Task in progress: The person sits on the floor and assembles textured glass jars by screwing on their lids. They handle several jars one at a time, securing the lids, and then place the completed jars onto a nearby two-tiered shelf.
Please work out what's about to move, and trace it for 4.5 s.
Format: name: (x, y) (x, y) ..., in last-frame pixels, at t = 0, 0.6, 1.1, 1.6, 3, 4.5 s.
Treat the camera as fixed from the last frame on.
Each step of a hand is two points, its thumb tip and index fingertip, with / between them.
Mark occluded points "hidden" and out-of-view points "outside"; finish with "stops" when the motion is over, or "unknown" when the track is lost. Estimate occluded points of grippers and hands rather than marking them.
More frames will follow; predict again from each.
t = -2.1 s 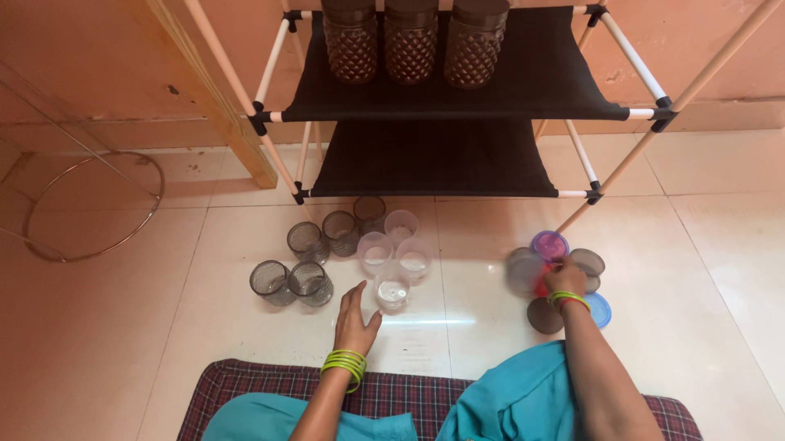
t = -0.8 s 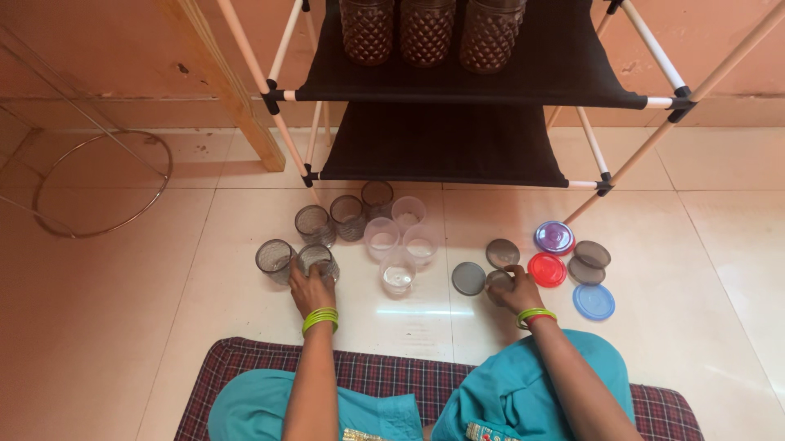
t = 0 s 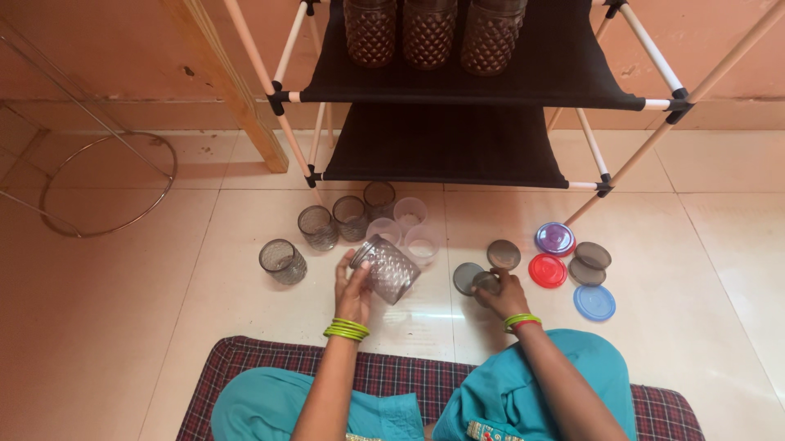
textured smoky glass jar: (385, 268) (408, 293) (418, 294) (426, 288) (426, 290) (419, 285)
smoky brown jar lid: (486, 284) (467, 285) stops
left hand: (365, 265)/(355, 250) (410, 287)/(401, 268) (434, 317)/(412, 263) (437, 314)/(414, 268) (437, 324)/(410, 266) (436, 312)/(400, 262)
right hand: (475, 290)/(493, 269) (477, 275)/(477, 264) (437, 305)/(433, 295) (452, 295)/(453, 295) (435, 296)/(441, 294) (424, 293)/(438, 287)

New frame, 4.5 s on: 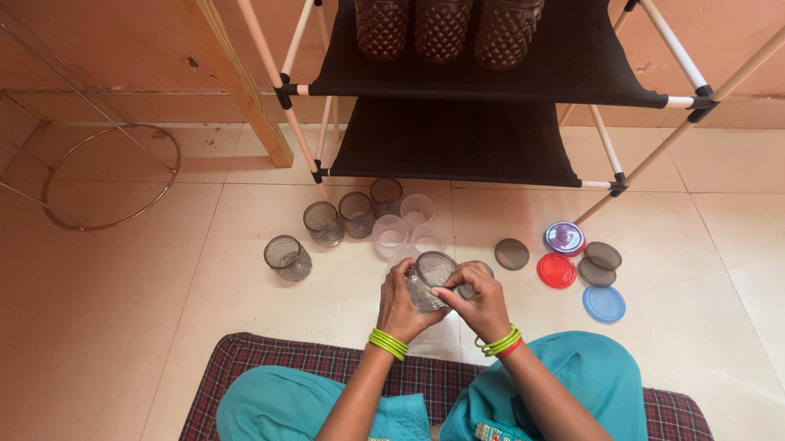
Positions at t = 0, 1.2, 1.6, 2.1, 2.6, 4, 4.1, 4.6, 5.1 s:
textured smoky glass jar: (429, 282) (413, 282) (411, 285) (426, 294) (441, 311) (447, 315) stops
smoky brown jar lid: (473, 284) (473, 284) (469, 284) (470, 268) (461, 286) (454, 273) (454, 274) (456, 282) (455, 274)
left hand: (445, 310)/(410, 258) (427, 290)/(401, 260) (418, 287)/(404, 261) (429, 300)/(429, 274) (444, 326)/(446, 284) (450, 338)/(453, 285) stops
right hand: (435, 291)/(449, 284) (472, 256)/(473, 257) (462, 295)/(477, 259) (485, 271)/(478, 248) (470, 280)/(472, 268) (461, 262)/(470, 257) (462, 269)/(464, 258) (460, 271)/(458, 265) (460, 263)/(466, 257)

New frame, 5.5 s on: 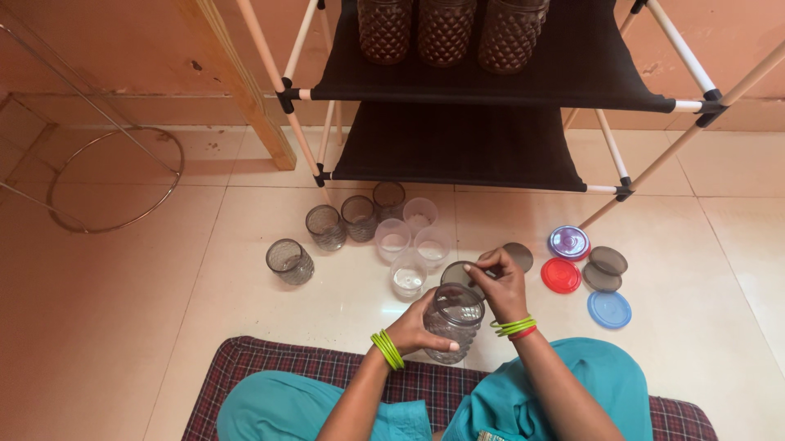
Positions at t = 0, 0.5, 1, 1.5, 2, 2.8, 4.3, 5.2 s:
textured smoky glass jar: (451, 323) (446, 318) (437, 303) (426, 287) (433, 284) (435, 290) (433, 293) (426, 284)
smoky brown jar lid: (461, 281) (462, 281) (482, 272) (496, 272) (477, 284) (467, 291) (463, 301) (456, 293)
left hand: (454, 349)/(459, 292) (446, 339)/(453, 283) (432, 315)/(446, 279) (434, 307)/(404, 261) (423, 299)/(406, 263) (422, 294)/(410, 265) (412, 276)/(415, 264) (394, 271)/(405, 254)
right hand: (465, 267)/(475, 263) (468, 277)/(461, 258) (501, 270)/(475, 252) (521, 272)/(501, 247) (490, 292)/(479, 259) (471, 315)/(469, 266) (461, 329)/(464, 286) (452, 322)/(453, 282)

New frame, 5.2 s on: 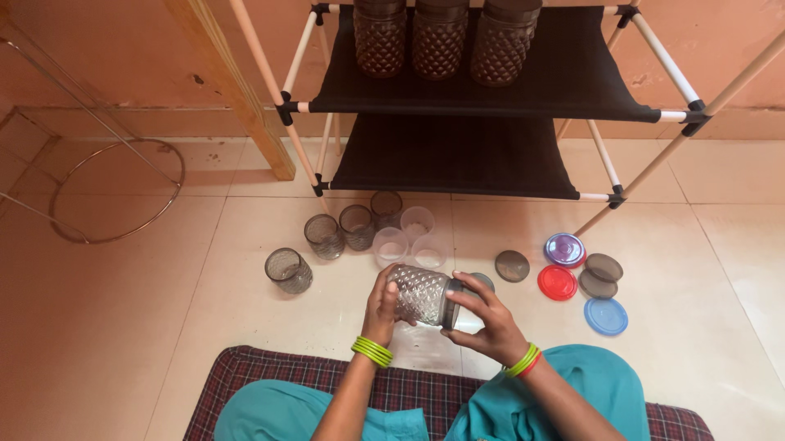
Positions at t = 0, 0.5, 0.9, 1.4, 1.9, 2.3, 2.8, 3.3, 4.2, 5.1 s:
textured smoky glass jar: (422, 296) (433, 295) stops
smoky brown jar lid: (451, 305) (467, 298) (471, 298) (468, 291) (470, 292) (470, 293) (469, 292) (469, 290) stops
left hand: (390, 284)/(402, 266) (400, 289)/(408, 259) (432, 316)/(414, 269) (431, 309)/(409, 266) (430, 312)/(407, 266) (436, 315)/(409, 267) (431, 312)/(407, 266) (423, 306)/(407, 263) (431, 314)/(407, 265) (440, 319)/(409, 264)
right hand: (448, 334)/(448, 294) (458, 327)/(464, 276) (470, 276)/(456, 272) (463, 270)/(451, 266) (462, 279)/(457, 264) (460, 269)/(447, 268) (459, 275)/(450, 264) (458, 288)/(456, 265) stops

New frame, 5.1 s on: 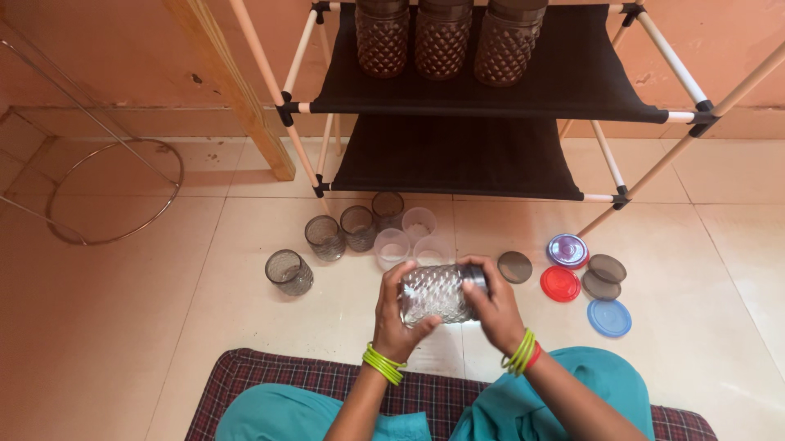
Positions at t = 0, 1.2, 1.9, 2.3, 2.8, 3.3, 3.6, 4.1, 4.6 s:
left hand: (441, 320)/(409, 263) (445, 322)/(407, 261) (422, 307)/(409, 259) (443, 328)/(411, 260) (426, 313)/(407, 256) (421, 307)/(415, 260) (450, 331)/(417, 268) (443, 332)/(412, 266) (442, 327)/(410, 263)
right hand: (461, 286)/(461, 263) (465, 281)/(458, 267) (457, 303)/(467, 266) (463, 296)/(466, 264) (457, 303)/(468, 265) (459, 309)/(470, 270) (466, 285)/(456, 271) (464, 286)/(456, 270) (458, 297)/(461, 266)

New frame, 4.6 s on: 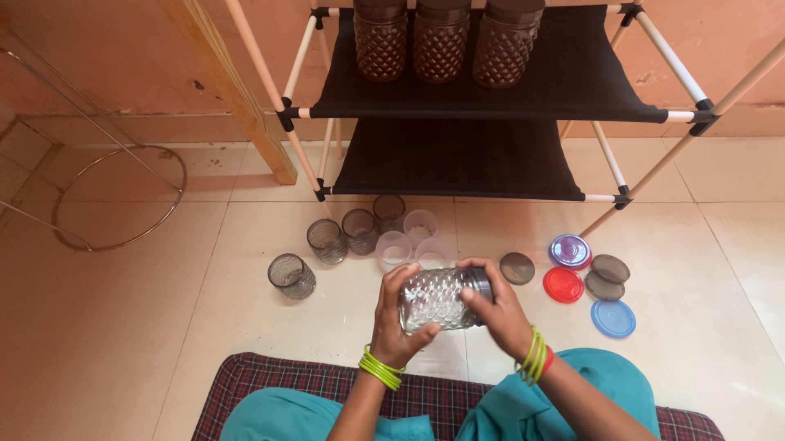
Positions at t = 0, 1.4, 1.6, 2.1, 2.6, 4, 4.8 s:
textured smoky glass jar: (442, 299) (445, 272) (470, 264) (578, 121) (599, 30) (586, 29) (583, 35)
smoky brown jar lid: (480, 294) (470, 247) (491, 237) (605, 87) outside outside outside
left hand: (443, 328)/(411, 264) (407, 279)/(423, 257) (429, 269)/(457, 251) (545, 146)/(528, 105) (593, 37)/(562, 21) (580, 48)/(540, 46) (511, 141)/(504, 123)
right hand: (460, 298)/(463, 267) (466, 289)/(483, 236) (464, 291)/(484, 242) (553, 164)/(596, 98) (585, 55)/(620, 3) (579, 63)/(625, 11) (527, 163)/(567, 94)

